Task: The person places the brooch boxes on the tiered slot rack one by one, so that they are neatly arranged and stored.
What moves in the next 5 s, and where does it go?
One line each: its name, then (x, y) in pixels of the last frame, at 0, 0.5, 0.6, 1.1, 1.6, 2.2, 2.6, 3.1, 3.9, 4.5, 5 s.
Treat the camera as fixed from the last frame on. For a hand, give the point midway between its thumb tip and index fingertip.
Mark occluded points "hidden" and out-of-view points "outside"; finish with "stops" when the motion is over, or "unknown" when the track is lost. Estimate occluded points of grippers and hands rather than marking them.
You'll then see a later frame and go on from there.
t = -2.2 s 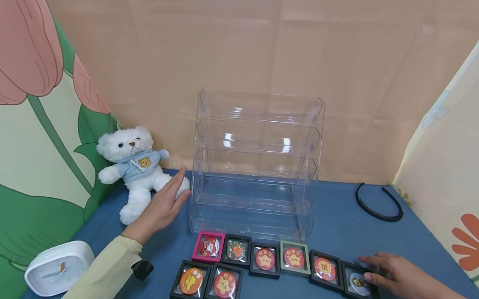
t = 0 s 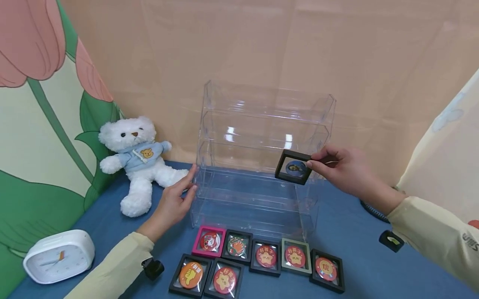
black brooch box with blue badge: (295, 168) (264, 152) (259, 152) (245, 160) (241, 160) (225, 158) (221, 158) (215, 157) stops
right hand: (306, 165) (274, 151) (268, 151) (252, 159) (251, 157) (234, 154) (230, 153) (225, 152) (231, 158) (273, 245) (319, 256)

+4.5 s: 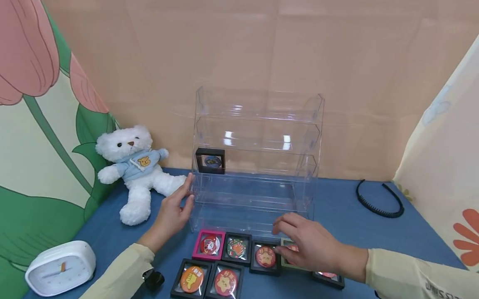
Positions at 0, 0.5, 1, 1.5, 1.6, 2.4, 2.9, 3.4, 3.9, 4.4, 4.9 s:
black brooch box with red medal badge: (328, 277) (328, 277) (327, 265) (328, 265) (329, 265) (331, 266) (335, 266) (343, 253) (346, 232) (339, 208) (322, 189)
right hand: (270, 243) (316, 252) (332, 262) (333, 265) (333, 266) (338, 261) (342, 258) (350, 246) (356, 226) (353, 204) (336, 184)

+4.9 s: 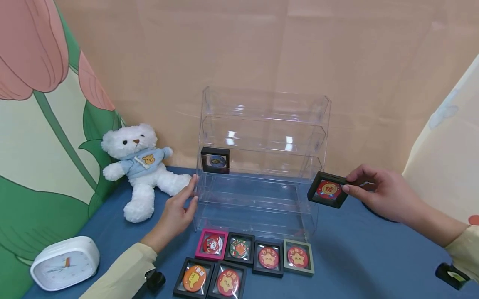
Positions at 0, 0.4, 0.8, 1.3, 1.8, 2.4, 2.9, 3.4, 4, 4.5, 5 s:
black brooch box with red medal badge: (329, 190) (308, 175) (293, 164) (275, 159) (266, 161) (261, 166) (259, 165) (253, 164) (246, 164) stops
right hand: (341, 187) (320, 172) (303, 161) (284, 157) (273, 159) (268, 162) (268, 160) (261, 160) (254, 159) stops

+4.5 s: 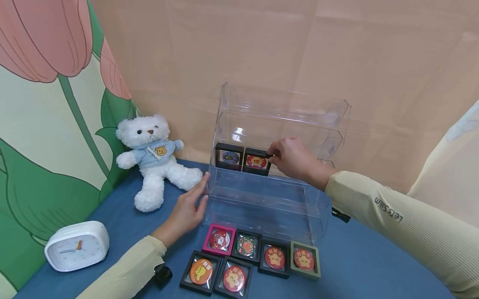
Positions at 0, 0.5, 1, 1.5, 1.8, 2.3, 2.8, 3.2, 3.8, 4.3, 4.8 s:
green brooch box with red paw badge: (305, 259) (305, 259) (305, 259) (305, 259) (305, 259) (305, 259) (305, 259) (304, 259) (308, 263) (313, 269) (314, 274)
right hand: (266, 158) (265, 158) (263, 159) (273, 172) (285, 215) (297, 248) (312, 259) (311, 256) (313, 258) (317, 265) (319, 268)

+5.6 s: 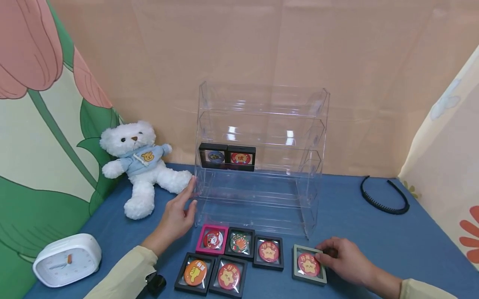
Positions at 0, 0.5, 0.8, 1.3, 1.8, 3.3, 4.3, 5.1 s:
green brooch box with red paw badge: (309, 265) (309, 265) (313, 270) (317, 266) (319, 238) (290, 155) (275, 158) (272, 161)
right hand: (312, 256) (312, 253) (313, 256) (319, 251) (326, 228) (300, 153) (283, 156) (279, 159)

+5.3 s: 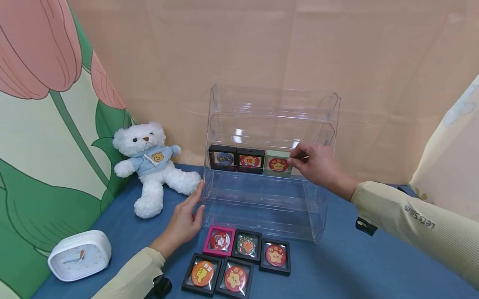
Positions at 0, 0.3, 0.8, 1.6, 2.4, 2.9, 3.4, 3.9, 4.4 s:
black brooch box with red paw badge: (275, 256) (275, 256) (275, 256) (275, 256) (275, 256) (275, 256) (277, 256) (290, 269) (292, 272)
right hand: (286, 162) (286, 162) (286, 162) (290, 209) (283, 258) (278, 253) (280, 253) (293, 266) (296, 267)

